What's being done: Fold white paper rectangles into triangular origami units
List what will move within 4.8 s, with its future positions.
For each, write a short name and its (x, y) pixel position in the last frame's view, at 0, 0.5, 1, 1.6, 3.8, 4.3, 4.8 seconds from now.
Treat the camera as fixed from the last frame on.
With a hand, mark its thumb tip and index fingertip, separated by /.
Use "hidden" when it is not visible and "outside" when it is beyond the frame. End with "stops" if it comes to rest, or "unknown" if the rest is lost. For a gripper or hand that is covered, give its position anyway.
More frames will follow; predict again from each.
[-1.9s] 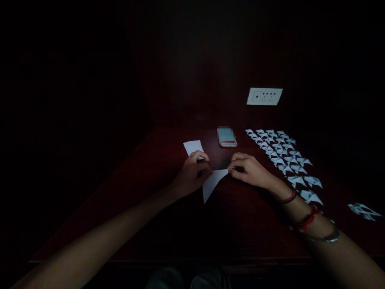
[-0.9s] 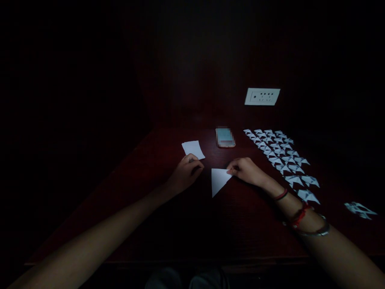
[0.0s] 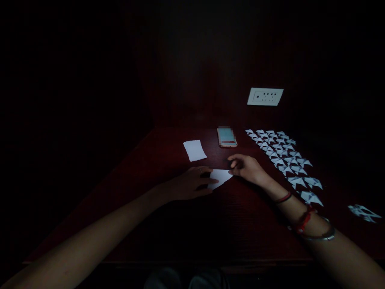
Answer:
folded white paper: (219, 177) (225, 181) (227, 181) (227, 180) (224, 184) stops

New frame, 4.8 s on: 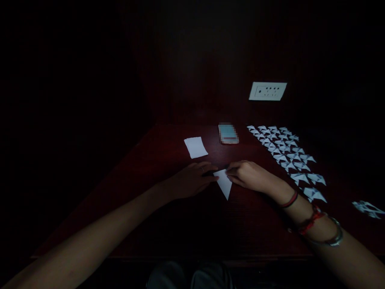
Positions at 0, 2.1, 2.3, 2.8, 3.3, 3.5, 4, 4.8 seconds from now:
right hand: (229, 177)/(228, 177) (231, 177)/(226, 177) (229, 176)/(225, 176) (237, 169)/(235, 170) (232, 167)/(232, 165) (230, 166)/(230, 156) (225, 172)/(218, 173) (228, 176)/(219, 177)

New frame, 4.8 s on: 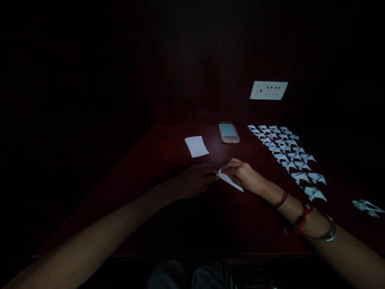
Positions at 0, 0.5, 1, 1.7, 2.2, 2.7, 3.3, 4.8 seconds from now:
left hand: (209, 184)/(220, 179) (209, 185)/(221, 179) (217, 179)/(224, 177) (217, 180)/(226, 175) (217, 182)/(228, 174) (216, 182)/(228, 173) (217, 179)/(228, 173) (221, 189)/(226, 180)
right hand: (228, 175)/(220, 176) (227, 175)/(220, 177) (236, 174)/(228, 176) (236, 175)/(227, 175) unknown

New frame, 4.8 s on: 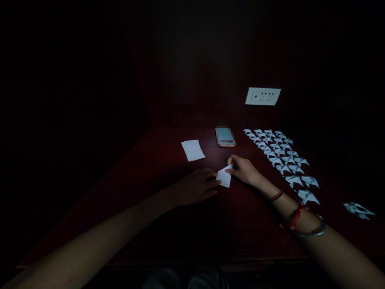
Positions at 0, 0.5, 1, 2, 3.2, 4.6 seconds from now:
left hand: (217, 193)/(222, 184) (216, 193)/(221, 184) (216, 194)/(222, 184) (216, 187)/(224, 177) (217, 187)/(224, 178) (215, 180)/(220, 172)
right hand: (227, 170)/(228, 165) (227, 176)/(223, 176) (230, 181)/(222, 183) (236, 185)/(225, 187) (233, 177)/(222, 177) (227, 176)/(227, 178)

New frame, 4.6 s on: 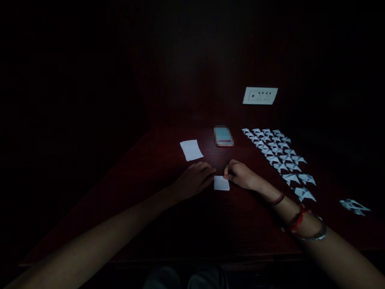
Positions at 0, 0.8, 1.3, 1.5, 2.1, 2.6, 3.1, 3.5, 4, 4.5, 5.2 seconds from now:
folded white paper: (221, 183) (214, 174) (215, 180) (216, 180) (205, 170) (216, 171) (214, 171) (214, 172) (215, 172) (215, 174) (215, 177)
left hand: (213, 180)/(219, 172) (211, 172)/(213, 172) (212, 176)/(216, 176) (211, 176)/(215, 176) (198, 165)/(199, 169) (206, 172)/(208, 173) (207, 170)/(208, 162) (206, 170)/(209, 172) (207, 173)/(210, 173) (210, 175)/(214, 175) (205, 175)/(209, 176)
right hand: (225, 176)/(226, 178) (221, 171)/(219, 172) (217, 177)/(216, 176) (220, 176)/(219, 177) (233, 165)/(232, 167) (224, 168)/(221, 169) (222, 170)/(220, 171) (220, 169)/(217, 170) (220, 169)/(219, 170) (217, 177)/(215, 176) (224, 176)/(222, 177)

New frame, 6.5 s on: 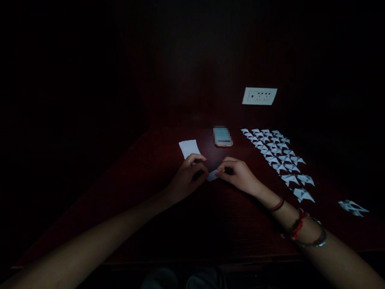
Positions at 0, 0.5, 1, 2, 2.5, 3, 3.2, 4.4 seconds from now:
folded white paper: (213, 175) hidden hidden (200, 163) (211, 168) (211, 173) (211, 175) (211, 181)
left hand: (206, 174)/(208, 175) (209, 175)/(211, 175) (208, 174)/(211, 175) (192, 158)/(193, 160) (204, 168)/(205, 166) (205, 173)/(208, 174) (206, 175)/(210, 175) (207, 177)/(210, 177)
right hand: (218, 173)/(220, 175) (216, 175)/(214, 176) (216, 176)/(215, 176) (230, 165)/(229, 167) (221, 169)/(218, 171) (218, 173)/(214, 173) (218, 174)/(214, 174) (217, 179)/(215, 180)

